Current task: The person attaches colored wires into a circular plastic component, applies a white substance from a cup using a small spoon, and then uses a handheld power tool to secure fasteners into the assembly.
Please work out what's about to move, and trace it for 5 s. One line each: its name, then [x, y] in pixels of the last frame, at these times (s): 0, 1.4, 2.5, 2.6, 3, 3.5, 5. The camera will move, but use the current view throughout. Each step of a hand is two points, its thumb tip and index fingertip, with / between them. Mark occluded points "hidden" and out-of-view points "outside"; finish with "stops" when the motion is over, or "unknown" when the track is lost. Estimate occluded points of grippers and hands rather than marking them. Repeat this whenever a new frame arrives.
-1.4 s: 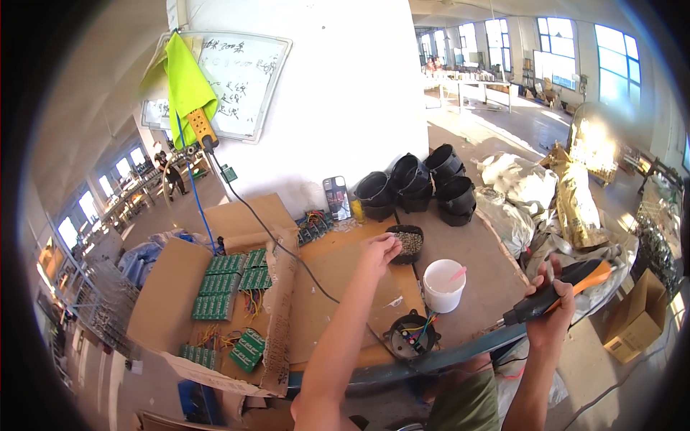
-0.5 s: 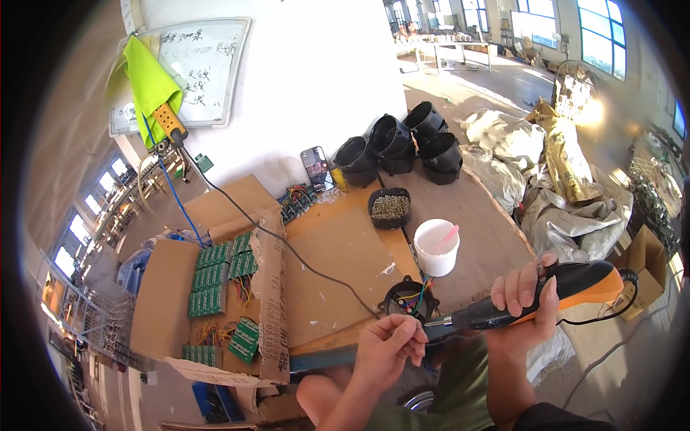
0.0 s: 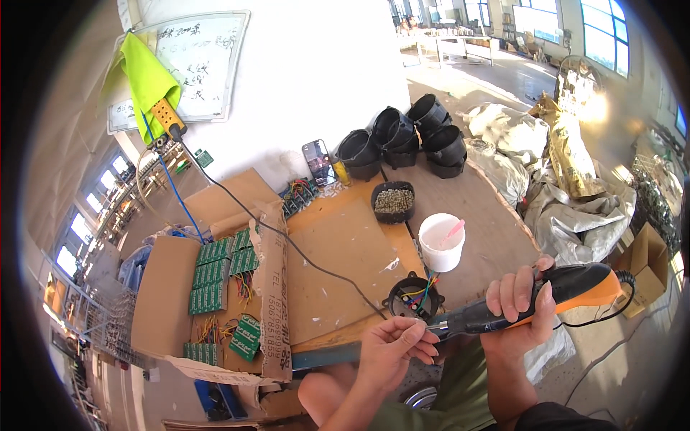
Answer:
black and orange electric screwdriver: [541, 301] [475, 319] [464, 326] [463, 328] [457, 333] [474, 307] [550, 307]
left hand: [414, 325]/[423, 326] [430, 333]/[406, 290] [435, 330]/[407, 293] [435, 330]/[406, 293] [434, 328]/[405, 294] [433, 329]/[405, 294] [379, 188]/[378, 187]
right hand: [550, 286]/[545, 262] [439, 328]/[452, 290] [421, 322]/[430, 294] [420, 323]/[430, 295] [415, 324]/[424, 300] [426, 303]/[438, 280] [514, 314]/[526, 285]

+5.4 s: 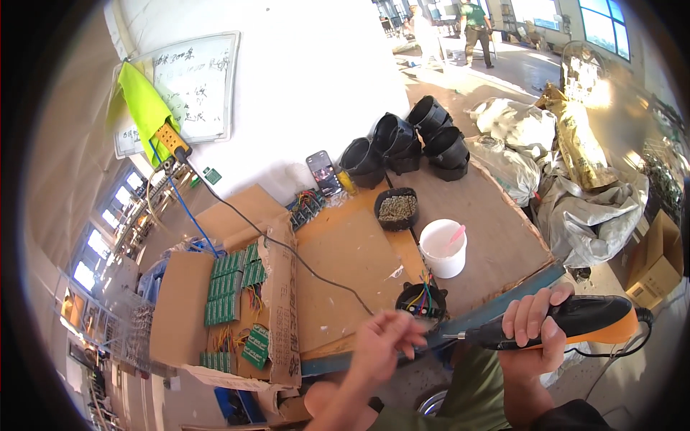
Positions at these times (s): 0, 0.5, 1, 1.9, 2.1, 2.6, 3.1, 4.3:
black and orange electric screwdriver: [558, 324] [539, 332] [522, 331] [486, 342] [481, 343] [477, 340] [484, 324] [519, 320]
small metal screw: hidden [430, 348] [416, 324] hidden hidden hidden hidden hidden
left hand: [402, 314]/[411, 315] [416, 345]/[428, 344] [408, 345]/[403, 314] [428, 338]/[409, 287] [430, 339]/[410, 289] [434, 334]/[415, 290] [434, 331]/[413, 290] [440, 326]/[415, 283]
right hand: [549, 321]/[555, 296] [534, 333]/[538, 309] [528, 335]/[537, 307] [434, 330]/[449, 307] [431, 328]/[444, 309] [423, 325]/[434, 311] [430, 316]/[448, 302] [466, 314]/[482, 293]

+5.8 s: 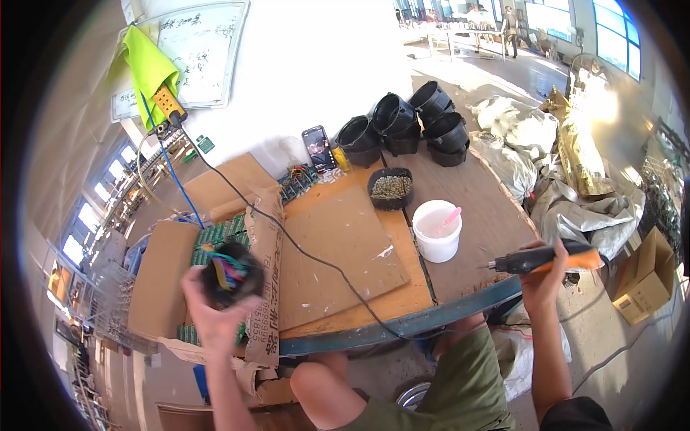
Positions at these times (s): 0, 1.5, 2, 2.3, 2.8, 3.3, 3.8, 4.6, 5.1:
black and orange electric screwdriver: [542, 260] [498, 265] stops
round black housing with colored wires: [231, 277] [196, 298] stops
left hand: [257, 299]/[211, 267] [411, 238]/[411, 228] [385, 186]/[381, 184] [402, 228]/[403, 224] [407, 243]/[408, 228] [408, 242]/[411, 228] [372, 169]/[368, 167] [285, 282]/[282, 279] outside
right hand: [558, 243]/[534, 245] [492, 261]/[490, 258] [510, 285]/[506, 285] [515, 296]/[510, 297] [509, 304]/[503, 305] [512, 305]/[507, 309] [517, 314]/[512, 316] [485, 336]/[481, 336] [469, 331]/[465, 333]

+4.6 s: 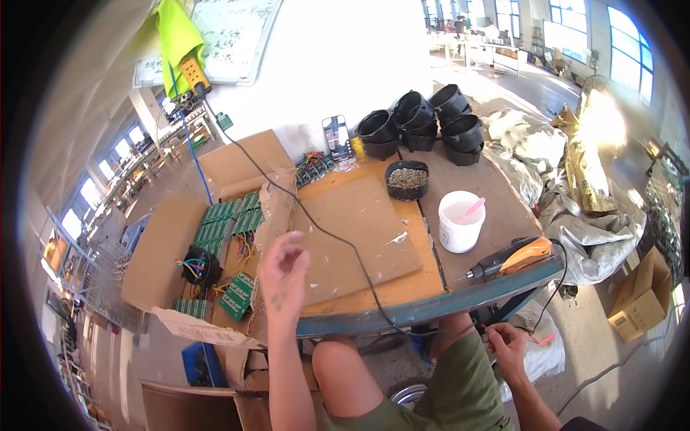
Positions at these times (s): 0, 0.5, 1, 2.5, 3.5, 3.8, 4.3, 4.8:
round black housing with colored wires: [201, 267] [201, 267] [201, 267] [201, 267] [188, 265] [159, 371] outside outside
green circuit board with wires: [237, 295] [237, 295] [237, 295] [249, 279] [333, 312] [364, 339] [385, 370] [395, 390]
left hand: [304, 253]/[301, 250] outside outside [256, 298]/[238, 282] [176, 286]/[173, 284] [141, 383]/[132, 379] outside [297, 430]/outside
right hand: [493, 330]/[488, 331] [478, 324]/[474, 326] [490, 313]/[488, 315] [235, 271]/[243, 268] [317, 279]/[314, 304] [353, 305]/[345, 329] [374, 341]/[364, 357] [390, 363]/[389, 376]

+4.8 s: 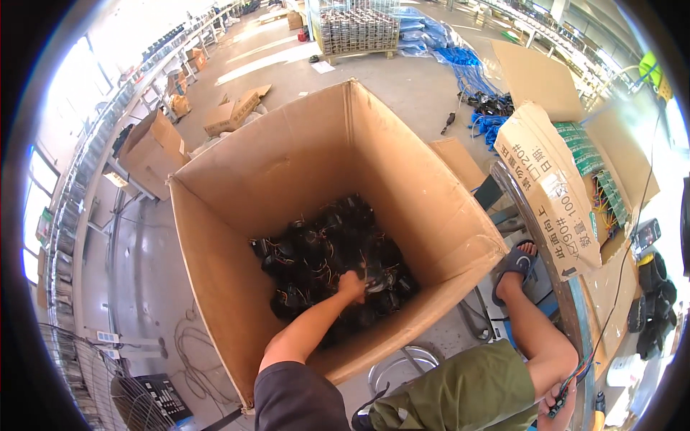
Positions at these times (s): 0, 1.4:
green circuit board with wires: [560, 400] [593, 408]
left hand: [377, 279]/[367, 281] [609, 404]/[610, 399]
right hand: [575, 384]/[565, 388] [611, 408]/[604, 400]

